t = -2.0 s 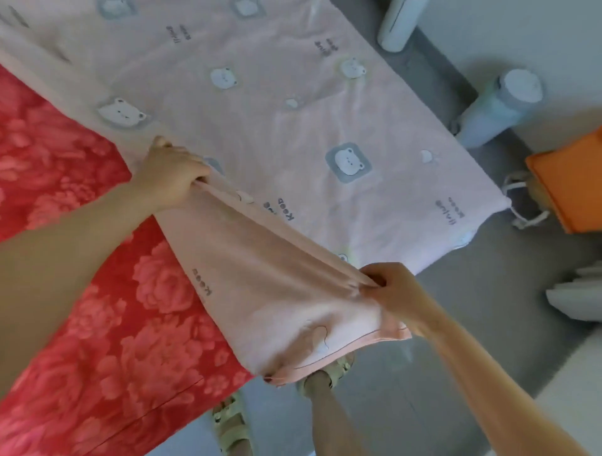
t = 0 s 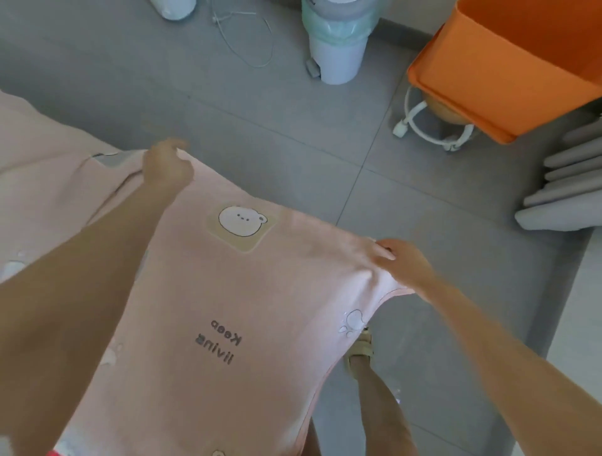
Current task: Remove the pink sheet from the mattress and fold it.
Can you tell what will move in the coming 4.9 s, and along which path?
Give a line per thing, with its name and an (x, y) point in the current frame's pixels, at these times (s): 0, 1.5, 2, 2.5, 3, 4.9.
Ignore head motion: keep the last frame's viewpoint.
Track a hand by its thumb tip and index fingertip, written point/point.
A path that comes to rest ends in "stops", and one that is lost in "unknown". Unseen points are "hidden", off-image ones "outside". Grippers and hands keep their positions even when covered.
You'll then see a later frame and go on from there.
pink bear-print sheet: (198, 301) (134, 278) (134, 278) (134, 278) (134, 278) (33, 237)
left hand: (185, 161)/(183, 147) (181, 212)/(180, 205) (100, 229)/(111, 238) (87, 221)/(90, 215) (25, 269)/(18, 277) unknown
right hand: (371, 254)/(370, 252) (346, 172)/(335, 171) (227, 28)/(224, 52) (148, 6)/(152, 31) outside outside

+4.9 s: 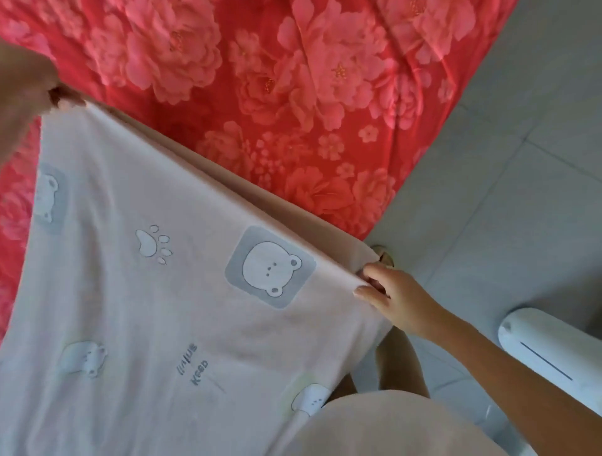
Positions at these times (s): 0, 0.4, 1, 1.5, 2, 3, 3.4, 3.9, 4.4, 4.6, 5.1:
pink bear-print sheet: (174, 310) (176, 297) (195, 301) (189, 289) (169, 359) (171, 352) (145, 439) outside outside outside outside
right hand: (353, 289)/(365, 294) (351, 288)/(373, 288) (386, 274)/(399, 285) (360, 268)/(367, 259) (346, 334)/(343, 319) (367, 287)/(362, 285) (326, 368)/(324, 384) (154, 301)/(195, 263) outside outside outside

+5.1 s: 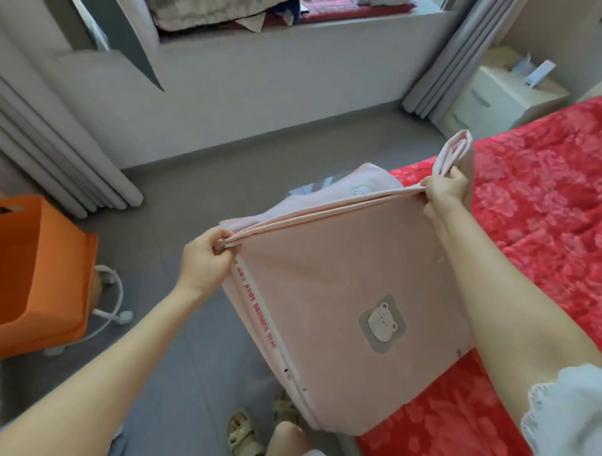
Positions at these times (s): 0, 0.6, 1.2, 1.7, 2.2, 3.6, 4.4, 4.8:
pink bear-print sheet: (353, 291) (340, 256) (340, 256) (345, 269) (378, 270) (438, 387) (385, 359) (412, 363)
left hand: (235, 244)/(238, 247) (215, 221)/(215, 218) (283, 343)/(275, 354) (321, 375)/(329, 385) (307, 360)/(290, 358) (321, 382)/(328, 383) (397, 354)/(381, 338) (408, 360)/(390, 333)
right hand: (420, 184)/(429, 165) (352, 197)/(353, 191) (420, 339)/(423, 351) (435, 314)/(434, 315) (476, 291)/(489, 288) (563, 351)/(559, 344) (497, 369)/(504, 370) (539, 375)/(547, 368)

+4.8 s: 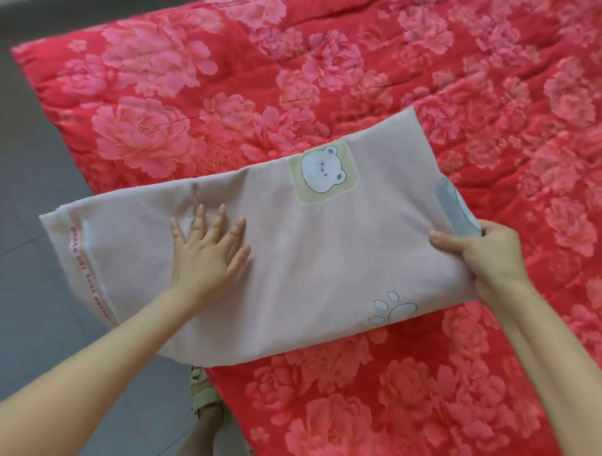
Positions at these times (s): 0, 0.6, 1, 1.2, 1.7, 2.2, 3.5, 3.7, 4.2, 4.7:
pink bear-print sheet: (273, 254) (313, 266) (237, 272) (228, 274) (234, 276) (206, 308) hidden hidden outside outside
left hand: (247, 247)/(239, 218) (250, 280)/(254, 264) (102, 268)/(149, 280) (165, 262)/(159, 279) (159, 297)/(148, 313) (113, 294)/(123, 327) unknown
right hand: (425, 242)/(438, 232) (448, 234)/(458, 237) (151, 339)/(155, 325) (167, 357)/(166, 336) (307, 279)/(344, 261) (276, 302)/(303, 295) unknown

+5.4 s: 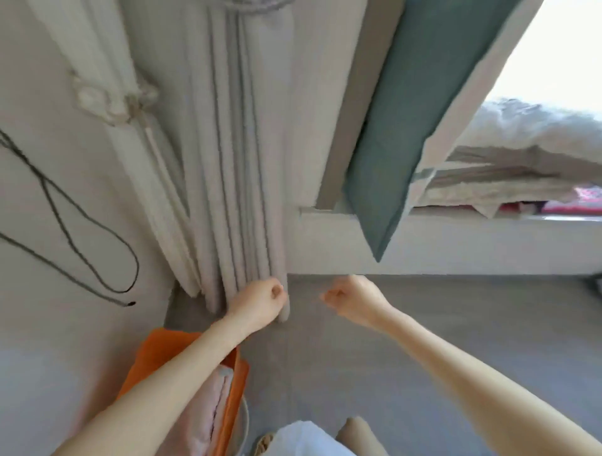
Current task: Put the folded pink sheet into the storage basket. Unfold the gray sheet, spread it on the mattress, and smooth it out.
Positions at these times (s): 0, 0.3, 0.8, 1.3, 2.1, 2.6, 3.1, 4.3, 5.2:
left hand: (284, 290)/(284, 297) (484, 254)/(478, 258) outside outside outside outside/(567, 177) outside outside unknown
right hand: (321, 294)/(335, 308) (526, 275)/(533, 298) outside outside outside outside outside outside unknown

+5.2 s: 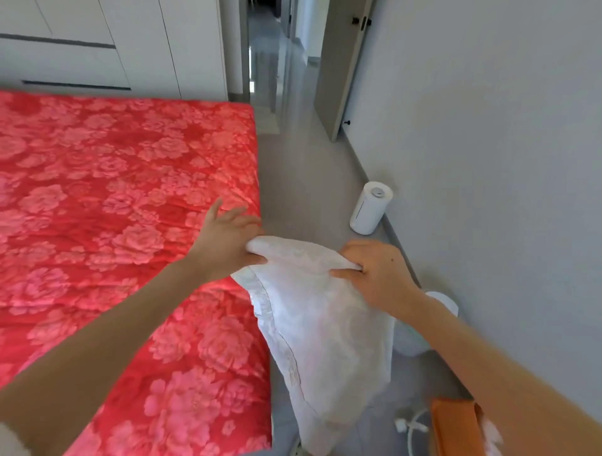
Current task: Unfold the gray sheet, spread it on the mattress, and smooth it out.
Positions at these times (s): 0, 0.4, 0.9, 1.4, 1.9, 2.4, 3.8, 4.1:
gray sheet: (320, 329) (329, 239) (295, 148) (260, 125) (220, 183) (217, 205) (191, 212) (192, 192)
left hand: (263, 259)/(261, 235) (283, 203)/(276, 199) (264, 134)/(256, 135) (235, 119)/(236, 121) (204, 204)/(194, 207) (244, 207)/(224, 210) (268, 226)/(249, 228) (227, 227)/(223, 223)
right hand: (328, 263)/(347, 271) (339, 189)/(350, 195) (292, 124)/(303, 121) (236, 100)/(241, 99) (230, 154)/(223, 155) (233, 158)/(236, 158) (242, 179)/(246, 182) (210, 163)/(209, 166)

